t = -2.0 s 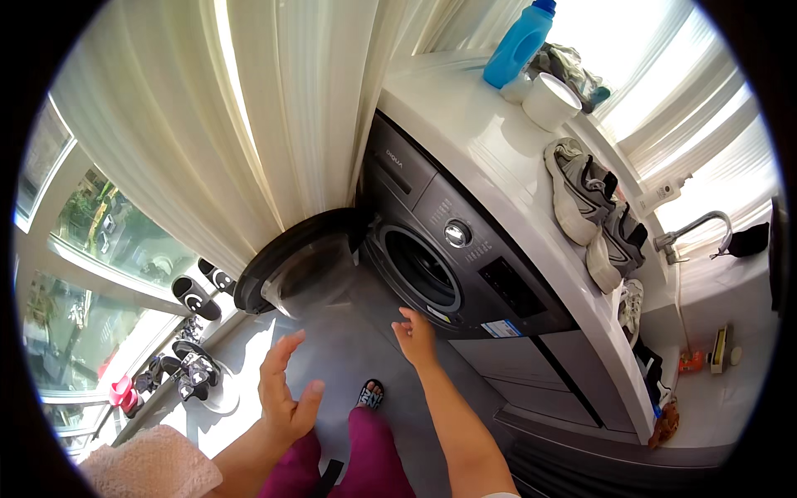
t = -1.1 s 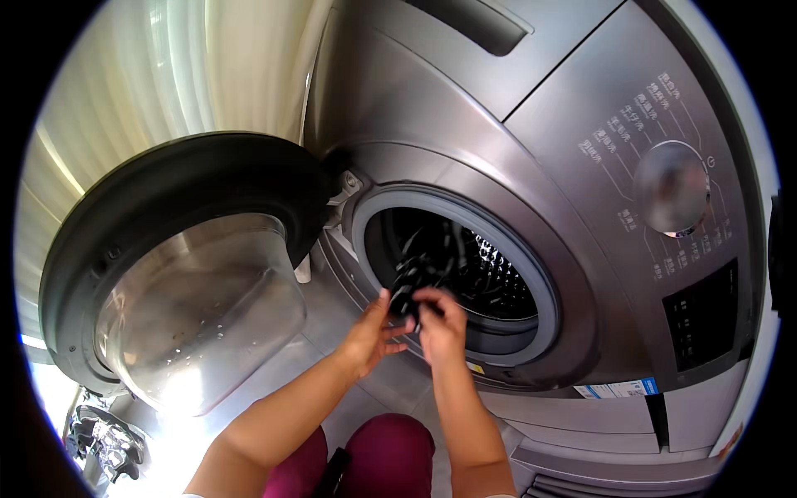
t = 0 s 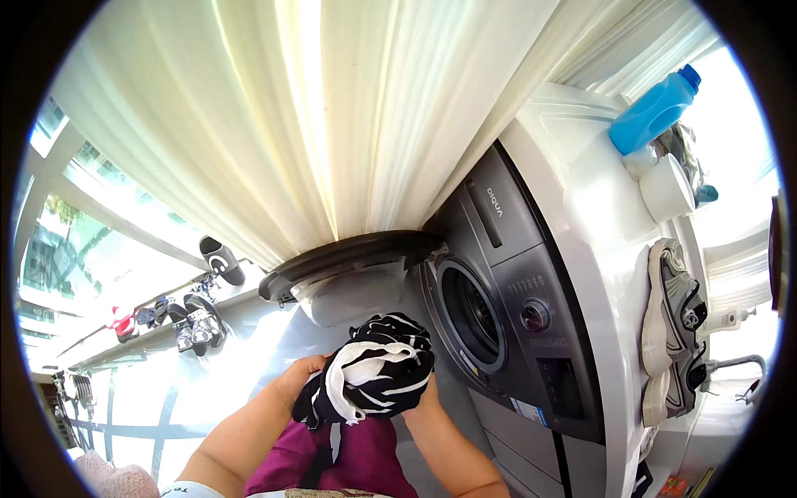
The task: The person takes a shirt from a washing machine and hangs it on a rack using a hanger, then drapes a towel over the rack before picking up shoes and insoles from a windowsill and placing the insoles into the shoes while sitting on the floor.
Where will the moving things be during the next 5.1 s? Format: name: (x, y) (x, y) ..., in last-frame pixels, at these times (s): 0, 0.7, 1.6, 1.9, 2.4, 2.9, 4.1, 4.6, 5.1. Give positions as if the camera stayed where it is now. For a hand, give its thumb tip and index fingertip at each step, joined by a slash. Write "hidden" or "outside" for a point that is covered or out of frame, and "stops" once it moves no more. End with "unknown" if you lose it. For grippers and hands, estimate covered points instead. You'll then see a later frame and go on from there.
black shirt with white stripes: (370, 371) (276, 490) hidden hidden hidden hidden hidden hidden hidden
left hand: (319, 365)/(343, 358) outside unknown
right hand: (402, 346)/(389, 333) (325, 467)/(333, 452) unknown

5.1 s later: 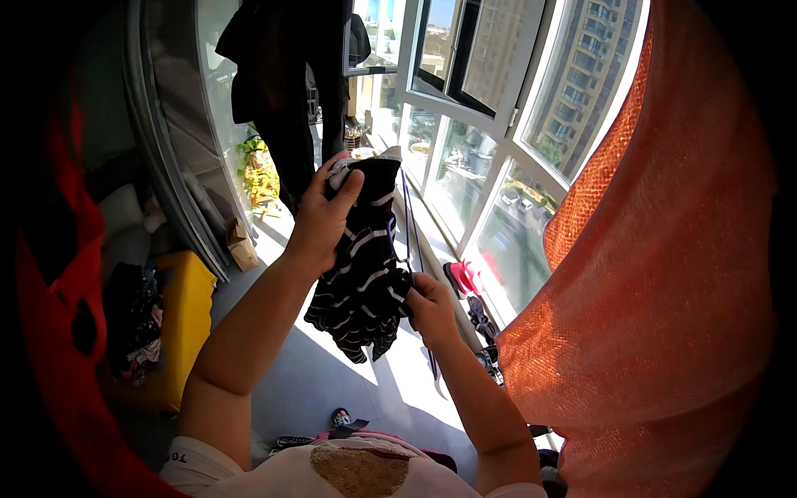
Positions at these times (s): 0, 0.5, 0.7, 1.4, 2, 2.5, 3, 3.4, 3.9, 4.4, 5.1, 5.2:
black shirt with white stripes: (361, 261) (409, 281) (406, 280) (364, 276) (356, 319) (364, 335) (390, 333) (380, 341) (352, 352) (380, 378) (355, 420) (360, 426)
purple wire hanger: (418, 274) (474, 202) (453, 214) (411, 336) (411, 294) (409, 318) (416, 312) (441, 284) (389, 320) (419, 353) (432, 389) (426, 392)
left hand: (360, 172)/(353, 157) (368, 272)/(349, 232) (422, 280)/(414, 273) (344, 206)/(350, 213) (381, 329)/(366, 297) (350, 305)/(365, 304) (390, 341)/(390, 320) (350, 327)/(353, 321) (340, 337)/(356, 333) (360, 355)/(378, 359) (328, 407)/(324, 388) (334, 435)/(332, 410)
right hand: (398, 286)/(392, 283) (453, 180)/(437, 193) (427, 185)/(423, 207) (393, 318)/(395, 323) (387, 281)/(383, 278) (391, 331)/(396, 314) (387, 303)/(396, 312) (435, 289)/(439, 301) (368, 355)/(382, 327) (384, 399)/(407, 354) (411, 417)/(422, 395) (415, 423)/(428, 401)

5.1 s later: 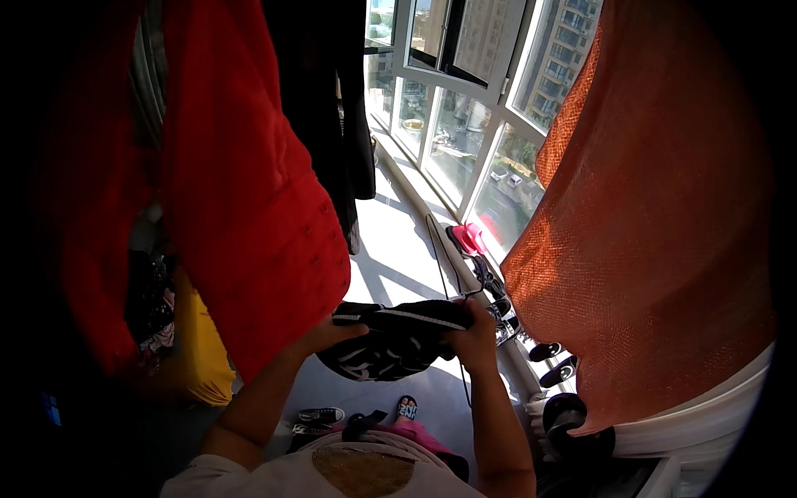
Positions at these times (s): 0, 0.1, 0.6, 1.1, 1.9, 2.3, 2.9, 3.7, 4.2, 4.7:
black shirt with white stripes: (390, 339) (394, 346) (400, 361) (396, 362) (411, 362) (434, 349) (423, 330) (448, 302) (442, 311) (424, 324)
purple wire hanger: (457, 305) (452, 307) (461, 335) (503, 334) (462, 373) (469, 349) (457, 335) (466, 321) (470, 309) (464, 324)
left hand: (364, 327)/(357, 313) (370, 358)/(365, 336) (371, 330)/(395, 319) (396, 354)/(401, 336) (405, 348)/(407, 330) (433, 369)/(417, 331) (420, 350)/(427, 341) (446, 377)/(435, 342) (457, 381)/(458, 351) (382, 322)/(398, 299)
right hand: (442, 330)/(450, 308) (447, 334)/(456, 313) (451, 350)/(459, 332) (515, 338)/(509, 341) (457, 369)/(458, 379) (475, 349)/(467, 358) (453, 357)/(459, 342) (478, 332)/(474, 298) (469, 328)/(471, 291) (509, 304)/(461, 312)

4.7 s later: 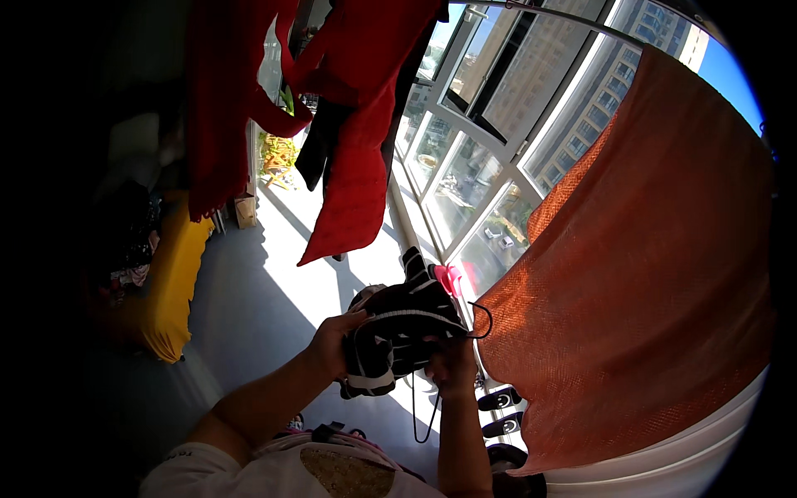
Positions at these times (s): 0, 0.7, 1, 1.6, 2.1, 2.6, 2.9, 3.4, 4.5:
black shirt with white stripes: (398, 330) (427, 335) (423, 334) (399, 350) (374, 356) (387, 319) (397, 345) (399, 356) (397, 370)
purple wire hanger: (433, 342) (448, 345) (438, 352) (414, 357) (414, 345) (414, 333) (371, 309) (373, 337) (372, 337)
left hand: (364, 314)/(383, 301) (414, 360)/(418, 331) (394, 344)/(396, 325) (401, 338)/(404, 306) (375, 307)/(376, 303) (380, 295)/(386, 285) (343, 287)/(349, 278) (376, 333)/(383, 331) (380, 315)/(375, 331)
right hand: (478, 333)/(433, 332) (412, 357)/(417, 334) (406, 348)/(412, 327) (400, 340)/(401, 318) (397, 363)/(402, 353) (370, 356)/(389, 338) (469, 323)/(459, 312) (470, 325)/(451, 318) (455, 351)/(458, 346)

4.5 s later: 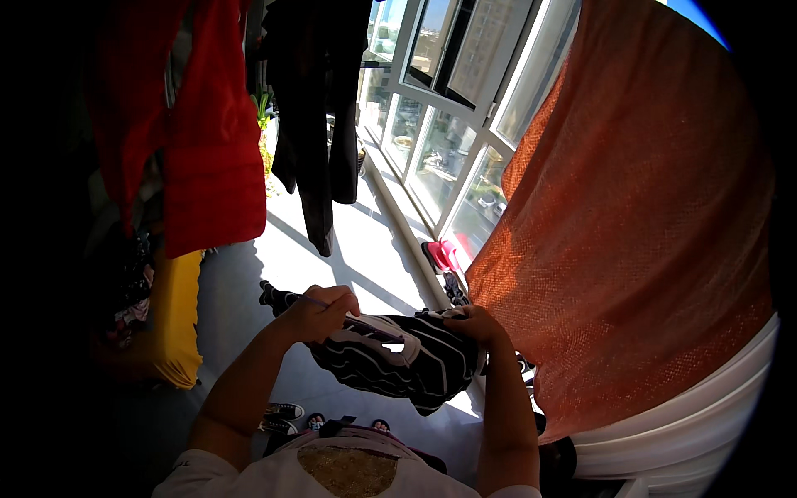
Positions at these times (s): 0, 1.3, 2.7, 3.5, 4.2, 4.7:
black shirt with white stripes: (386, 352) (376, 291) (351, 333) (365, 325) (373, 344) (356, 309)
purple wire hanger: (355, 324) (410, 256) (411, 299) (436, 293) (389, 297) (330, 269)
left hand: (352, 300)/(352, 316) (407, 332)/(398, 299) (300, 284)/(304, 286) (295, 288)/(300, 278) (343, 293)/(337, 292) (336, 253)/(327, 259)
right hand: (445, 324)/(450, 318) (423, 276)/(410, 283) (407, 293)/(418, 296) (447, 284)/(448, 292) (399, 307)/(403, 290) (445, 307)/(445, 298)

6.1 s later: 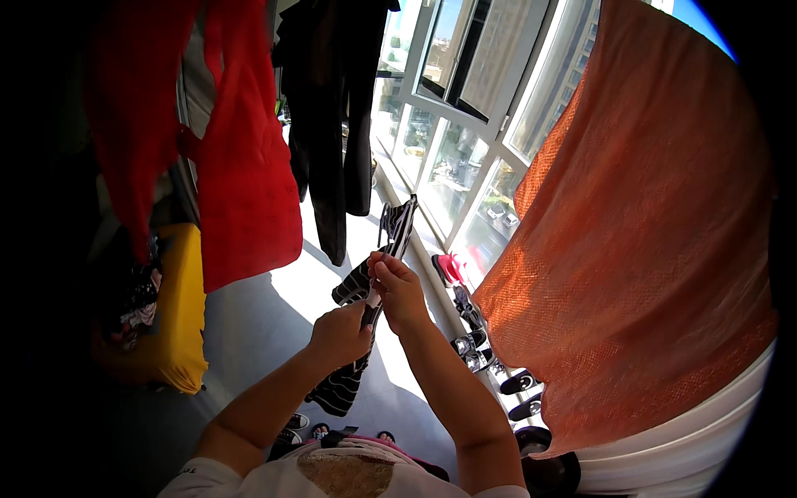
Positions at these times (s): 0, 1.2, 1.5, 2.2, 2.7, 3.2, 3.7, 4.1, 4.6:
black shirt with white stripes: (361, 311) (405, 232) (427, 180) (505, 32) (473, 46) (426, 147) (443, 203) (436, 184) (398, 131)
purple wire hanger: (380, 280) (418, 119) (476, 86) hidden hidden (503, 43) (500, 142) (484, 122) (413, 91)
left hand: (368, 326)/(365, 307) (328, 139)/(319, 125) (317, 112)/(308, 93) (400, 32)/outside (353, 57)/(334, 36) (330, 190)/(327, 183) (379, 253)/(369, 238) (365, 170)/(378, 166) (392, 127)/(376, 111)
right hand: (380, 263)/(373, 255) (517, 165)/(520, 167) (547, 152)/(543, 153) outside outside (566, 123)/(563, 129) (540, 177)/(540, 178) (517, 136)/(515, 138) (438, 101)/(436, 102)

